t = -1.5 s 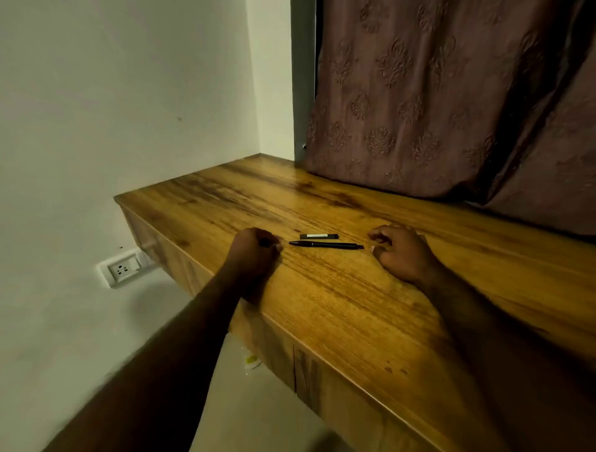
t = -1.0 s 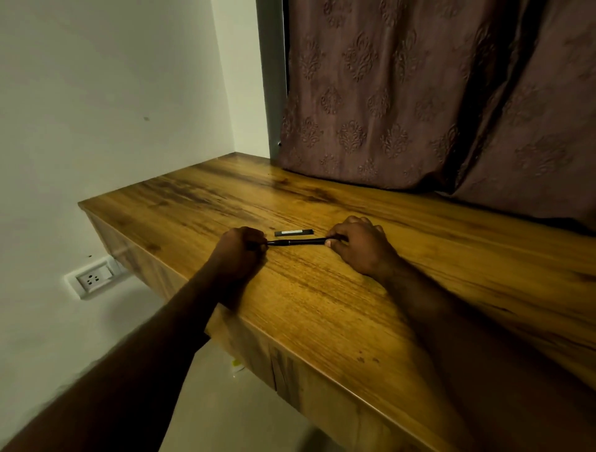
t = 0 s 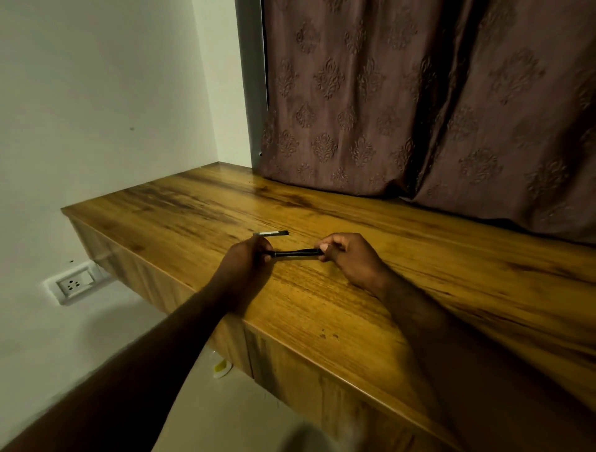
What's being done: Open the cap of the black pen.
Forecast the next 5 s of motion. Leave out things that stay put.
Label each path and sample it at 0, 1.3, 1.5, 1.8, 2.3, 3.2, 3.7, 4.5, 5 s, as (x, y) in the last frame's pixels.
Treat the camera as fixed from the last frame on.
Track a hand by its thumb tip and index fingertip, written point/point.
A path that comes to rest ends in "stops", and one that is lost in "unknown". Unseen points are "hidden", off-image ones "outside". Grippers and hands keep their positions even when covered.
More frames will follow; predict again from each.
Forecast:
narrow black pen cap: hidden hidden hidden hidden (334, 231) (352, 243) (347, 247) hidden hidden
left hand: (269, 254)/(269, 252) (280, 250)/(276, 260) (279, 248)/(278, 257) (281, 248)/(280, 259) (279, 252)/(275, 257) (271, 261)/(277, 258) (270, 262)/(277, 259) (277, 248)/(282, 255) (285, 262)/(277, 254)
right hand: (323, 245)/(316, 246) (328, 242)/(327, 240) (330, 239)/(328, 238) (331, 237)/(329, 236) (340, 233)/(337, 231) (351, 247)/(344, 244) (353, 245)/(343, 241) (331, 247)/(328, 247) (330, 241)/(327, 244)

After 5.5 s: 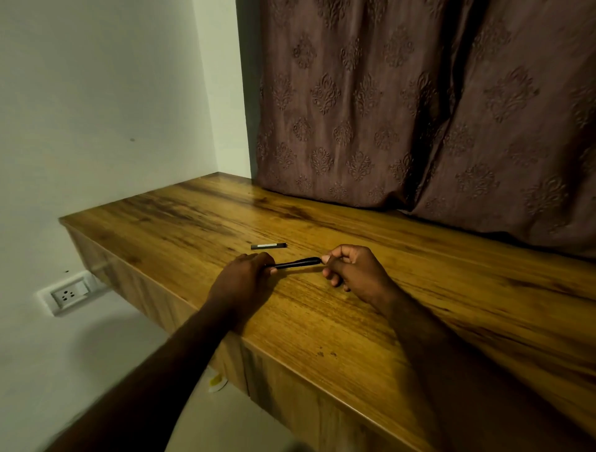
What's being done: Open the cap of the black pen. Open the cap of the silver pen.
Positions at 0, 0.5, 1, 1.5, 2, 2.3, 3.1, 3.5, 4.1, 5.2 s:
black pen: (291, 264) (289, 265) (288, 275) (288, 274) (288, 274) (289, 274) (285, 275) stops
silver pen (slim lead tube): (268, 246) (268, 246) (268, 246) (268, 246) (268, 246) (268, 246) (268, 246) (268, 246) (268, 246) (254, 239)
square dark cap of the silver pen: (283, 245) (283, 245) (283, 245) (283, 245) (283, 245) (283, 245) (283, 245) (283, 245) (283, 245) (263, 227)
left hand: (279, 267)/(274, 269) (279, 267)/(274, 272) (273, 275)/(274, 277) (272, 276)/(274, 276) (269, 276)/(274, 274) (270, 273)/(274, 276) (267, 278)/(270, 273) (269, 276)/(268, 274) (242, 251)/(249, 246) (245, 251)/(247, 254)
right hand: (323, 256)/(323, 262) (334, 260)/(330, 261) (351, 269)/(349, 271) (355, 269)/(351, 265) (331, 260)/(326, 257) (313, 273)/(309, 267) (308, 272)/(306, 269) (311, 274)/(307, 271) (322, 249)/(324, 264) (323, 254)/(322, 256)

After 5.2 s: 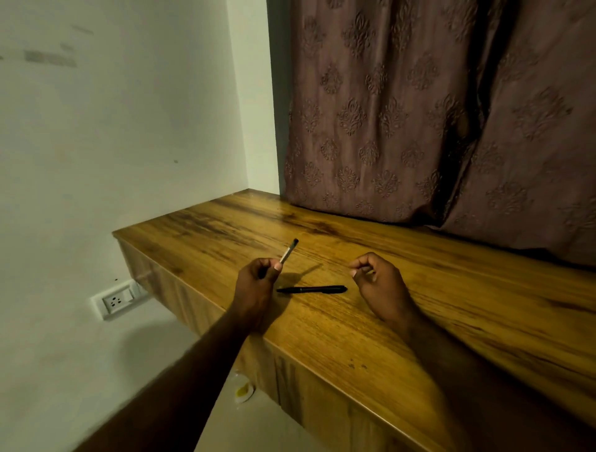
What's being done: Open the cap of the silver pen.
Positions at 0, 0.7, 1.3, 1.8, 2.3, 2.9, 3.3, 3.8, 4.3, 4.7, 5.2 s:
silver pen (slim lead tube): (287, 253) (345, 290) (338, 293) (334, 292) (338, 293) (346, 295) (361, 276) (372, 265) (360, 284) (356, 285) (362, 274)
square dark cap of the silver pen: (295, 242) (361, 280) (358, 286) (375, 279) (375, 291) (374, 307) (374, 318) stops
left hand: (278, 265)/(281, 268) (334, 296)/(333, 295) (333, 300)/(333, 298) (327, 294)/(325, 298) (334, 298)/(330, 301) (334, 298)/(338, 292) (341, 294)/(349, 273) (344, 288)/(357, 261) (345, 294)/(349, 287) (341, 291)/(345, 282) (345, 292)/(354, 268)
right hand: (353, 269)/(351, 271) (367, 275)/(360, 286) (360, 284)/(356, 287) (380, 278)/(376, 283) (376, 317)/(367, 317) (364, 293)/(362, 293) (377, 285)/(374, 282) (385, 275)/(380, 273) (382, 275)/(374, 283) stops

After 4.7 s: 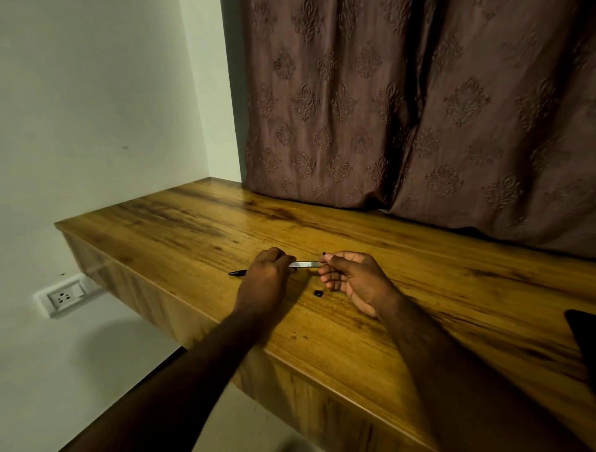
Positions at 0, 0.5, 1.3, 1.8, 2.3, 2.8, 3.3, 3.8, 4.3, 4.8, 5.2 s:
silver pen (slim lead tube): (304, 265) (310, 254) (313, 252) (314, 253) (311, 264) (309, 264) (308, 263) (311, 268) stops
left hand: (289, 271)/(293, 262) (293, 271)/(301, 248) (293, 263)/(303, 243) (293, 266)/(304, 245) (297, 270)/(301, 264) (297, 270)/(300, 265) (300, 267)/(299, 264) (302, 272)/(302, 268) (308, 271)/(306, 273) stops
right hand: (326, 257)/(318, 262) (326, 257)/(320, 259) (329, 257)/(321, 257) (329, 257)/(321, 257) (335, 239)/(318, 261) (345, 234)/(319, 258) (336, 265)/(320, 258) (341, 264)/(323, 255) (338, 262)/(323, 253) (339, 269)/(328, 249) (344, 268)/(332, 247)

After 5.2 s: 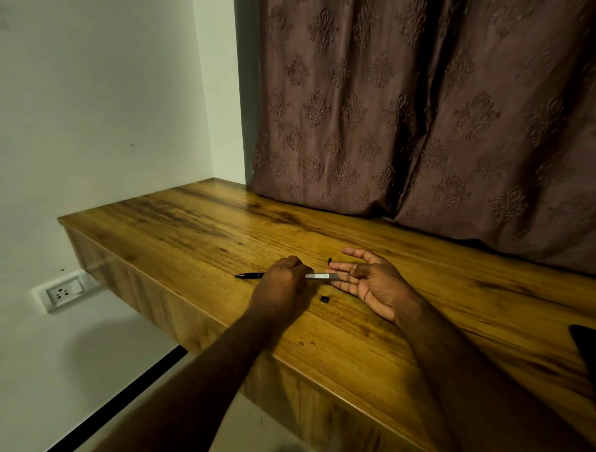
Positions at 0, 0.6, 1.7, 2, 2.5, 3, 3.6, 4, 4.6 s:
silver pen (slim lead tube): (320, 276) (316, 271) (310, 255) (307, 253) (302, 248) (301, 249) (301, 250) (301, 251) (313, 258)
square dark cap of the silver pen: (325, 299) (325, 299) (325, 299) (325, 299) (325, 299) (325, 299) (325, 299) (328, 281) (332, 253)
left hand: (320, 276)/(315, 276) (313, 273)/(309, 270) (292, 264)/(301, 259) (291, 262)/(300, 257) (293, 260)/(295, 255) (296, 263)/(297, 256) (288, 262)/(291, 258) (291, 267)/(293, 261) (310, 265)/(303, 265)
right hand: (351, 275)/(340, 253) (381, 271)/(373, 249) (363, 271)/(357, 257) (367, 261)/(366, 257) (337, 265)/(340, 258) (331, 269)/(339, 260) (328, 276)/(334, 285) (316, 301)/(319, 300) (338, 254)/(330, 245)

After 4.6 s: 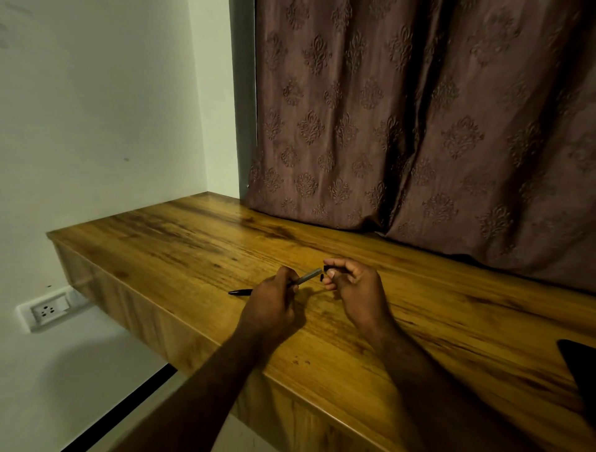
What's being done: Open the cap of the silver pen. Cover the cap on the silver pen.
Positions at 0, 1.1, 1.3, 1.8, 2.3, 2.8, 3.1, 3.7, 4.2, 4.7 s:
black pen: (243, 293) (243, 293) (243, 293) (243, 293) (243, 293) (243, 293) (243, 293) (280, 293) (290, 293) (302, 292)
silver pen (slim lead tube): (308, 276) (309, 280) (307, 279) (267, 264) (248, 263) (253, 269) stops
square dark cap of the silver pen: (327, 269) (323, 275) (311, 270) (281, 257) (258, 261) (264, 268) stops
left hand: (305, 283)/(298, 282) (305, 285)/(300, 284) (295, 285)/(301, 276) (251, 275)/(257, 268) (240, 271)/(239, 269) (215, 263)/(221, 257) (206, 276)/(215, 269) (270, 296)/(271, 288) (282, 288)/(278, 281) (294, 270)/(296, 278)
right hand: (332, 271)/(324, 261) (326, 273)/(321, 267) (327, 274)/(323, 269) (321, 275)/(316, 274) (315, 277)/(310, 278) (321, 273)/(316, 275) (359, 251)/(346, 268) (334, 285)/(341, 290) (338, 282)/(340, 286) (309, 280)/(311, 284)

